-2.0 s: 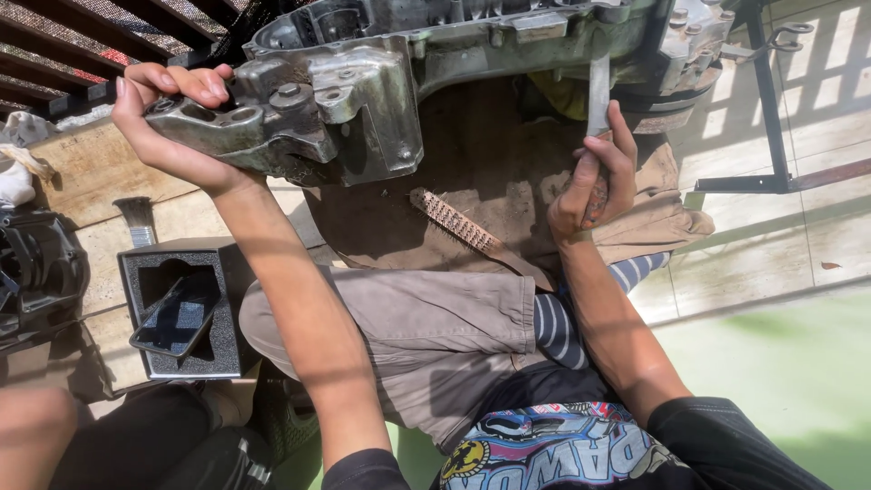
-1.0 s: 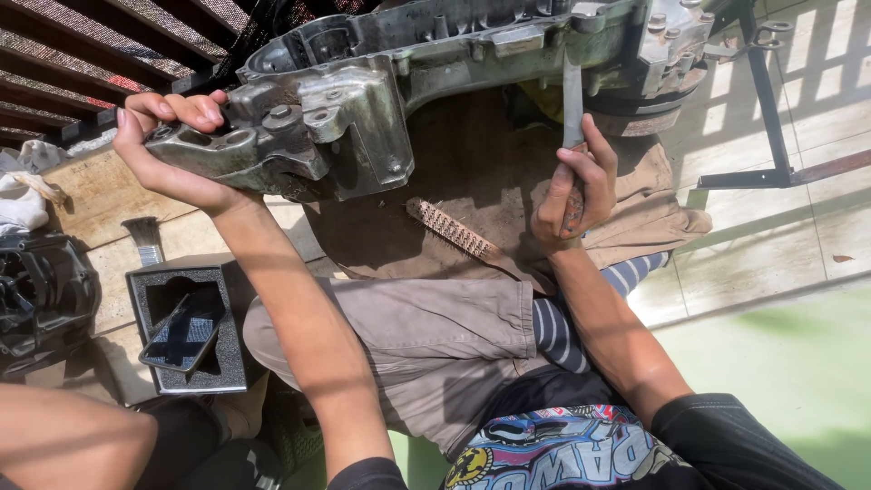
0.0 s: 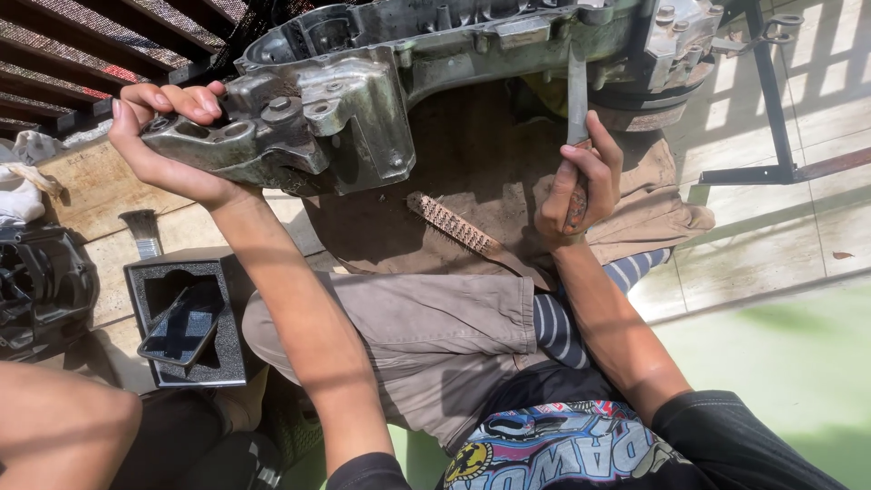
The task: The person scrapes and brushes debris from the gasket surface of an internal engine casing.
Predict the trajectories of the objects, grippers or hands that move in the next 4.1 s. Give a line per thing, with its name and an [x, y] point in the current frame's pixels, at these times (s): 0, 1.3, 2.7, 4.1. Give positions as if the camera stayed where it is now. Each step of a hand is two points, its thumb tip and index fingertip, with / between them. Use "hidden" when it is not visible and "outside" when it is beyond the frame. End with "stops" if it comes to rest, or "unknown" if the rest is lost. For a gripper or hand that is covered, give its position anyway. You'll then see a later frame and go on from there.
knife with reddish-brown handle: [577, 140] [563, 145] [567, 142] [554, 144]
right hand: [571, 160]/[567, 148] [558, 165]/[554, 156] [560, 162]/[556, 152] [547, 164]/[544, 153]

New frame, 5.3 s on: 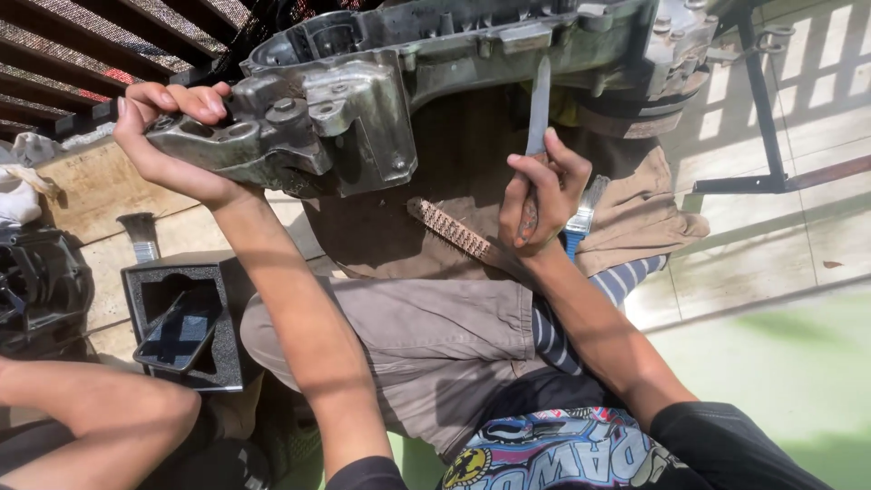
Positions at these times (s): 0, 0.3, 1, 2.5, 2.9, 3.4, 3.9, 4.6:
knife with reddish-brown handle: [536, 148] [537, 145] [543, 131] [559, 153] [559, 156] [570, 150] [594, 141] [581, 138]
right hand: [527, 165]/[519, 157] [525, 167]/[519, 151] [531, 162]/[520, 153] [531, 170]/[540, 162] [544, 169]/[549, 161] [558, 167]/[558, 162] [580, 146]/[606, 176] [562, 169]/[582, 173]

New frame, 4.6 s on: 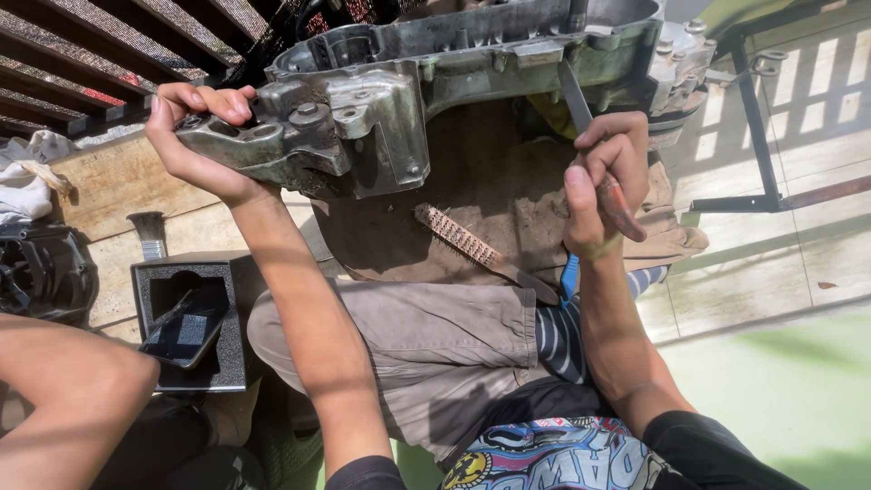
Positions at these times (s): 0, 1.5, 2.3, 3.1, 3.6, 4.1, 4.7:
knife with reddish-brown handle: [592, 146] [546, 160] [551, 161] [552, 167] [545, 157] [542, 166] [536, 171]
right hand: [574, 173]/[591, 180] [495, 198]/[533, 210] [503, 210]/[548, 214] [505, 213]/[551, 220] [499, 203]/[545, 209] [496, 210]/[540, 216] [493, 215]/[536, 223]

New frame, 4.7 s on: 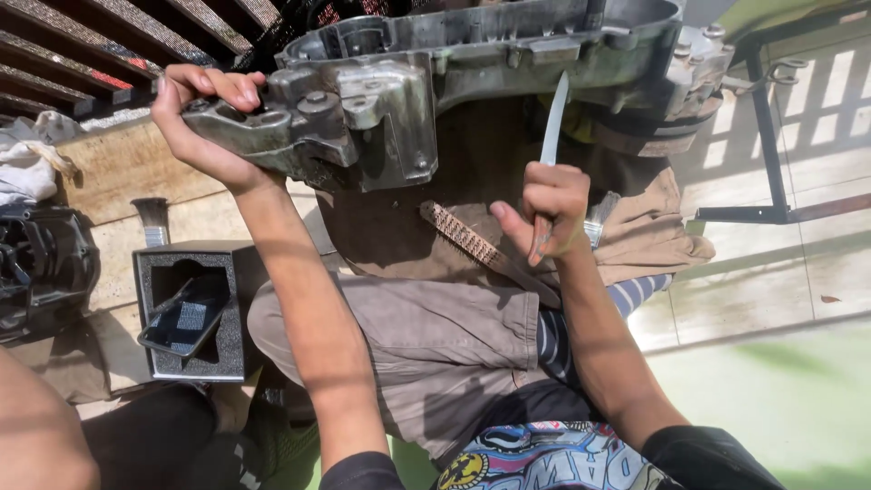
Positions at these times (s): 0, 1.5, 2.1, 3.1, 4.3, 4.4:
knife with reddish-brown handle: [547, 166] [556, 151] [564, 135] [575, 148] [556, 139] [550, 151]
right hand: [500, 209]/[545, 220] [527, 152]/[537, 186] [521, 151]/[544, 176] [536, 173]/[571, 192] [514, 150]/[543, 178] [510, 165]/[536, 192]

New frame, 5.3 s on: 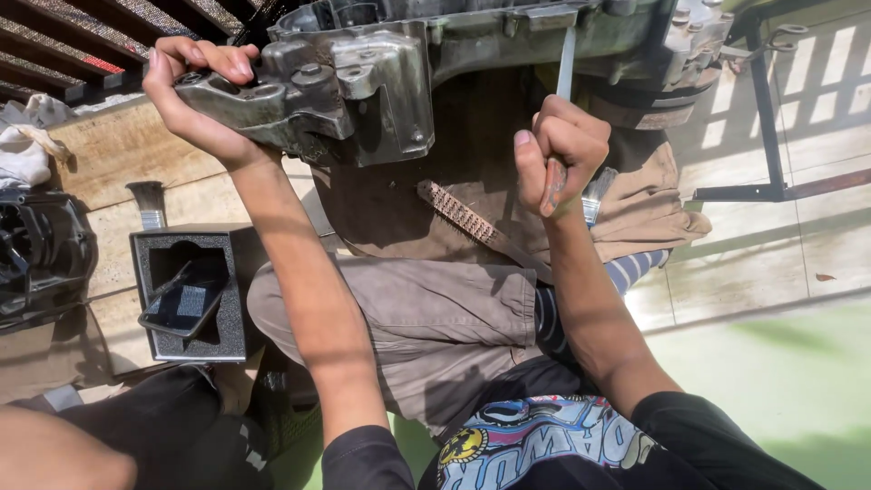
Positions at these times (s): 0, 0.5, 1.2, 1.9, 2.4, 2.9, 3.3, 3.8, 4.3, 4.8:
knife with reddish-brown handle: [561, 117] [575, 126] [599, 129] [597, 126] [580, 132] [607, 125] [604, 128] [607, 125] [593, 121] [586, 136]
right hand: [523, 135]/[551, 158] [548, 138]/[550, 147] [589, 129]/[602, 93] [591, 119]/[597, 85] [576, 128]/[577, 93] [606, 114]/[612, 82] [601, 121]/[605, 86] [603, 119]/[611, 87] [589, 122]/[593, 95] [578, 141]/[583, 116]

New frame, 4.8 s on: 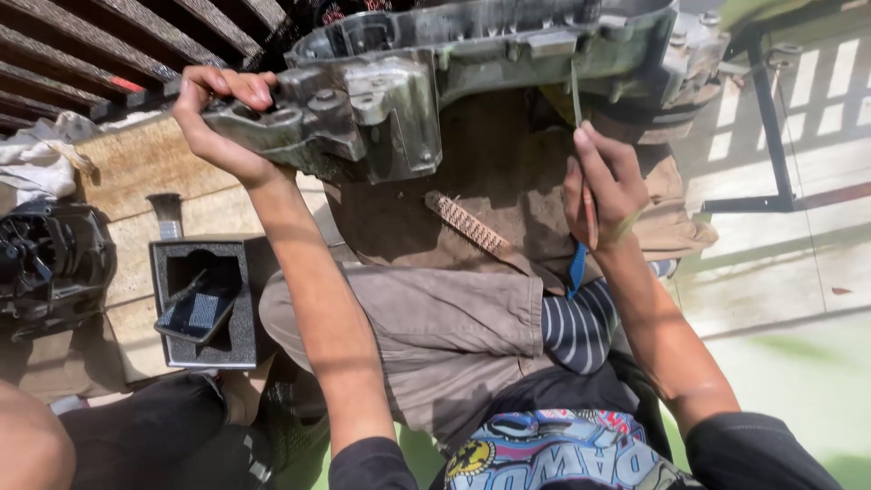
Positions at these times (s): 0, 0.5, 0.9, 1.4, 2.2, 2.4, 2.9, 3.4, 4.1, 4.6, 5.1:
knife with reddish-brown handle: [582, 150] [574, 148] [589, 143] [550, 170] [542, 173] stops
blue-handled paintbrush: [578, 261] [578, 261] [578, 261] [578, 261] [619, 229] [692, 182] [636, 180] [614, 175] [607, 185] stops
wooden wire brush: [493, 242] [493, 242] [493, 242] [493, 242] [493, 242] [493, 242] [493, 242] [493, 242] [493, 242] [487, 231] [708, 132]
right hand: [578, 155]/[581, 132] [569, 154]/[576, 127] [586, 140]/[593, 110] [560, 206]/[540, 163] [610, 236]/[606, 216] [640, 176]/[667, 177] [612, 181]/[626, 186] [588, 176]/[595, 180] [578, 216]/[592, 196] [505, 244]/[510, 224] [692, 197]/[742, 128]

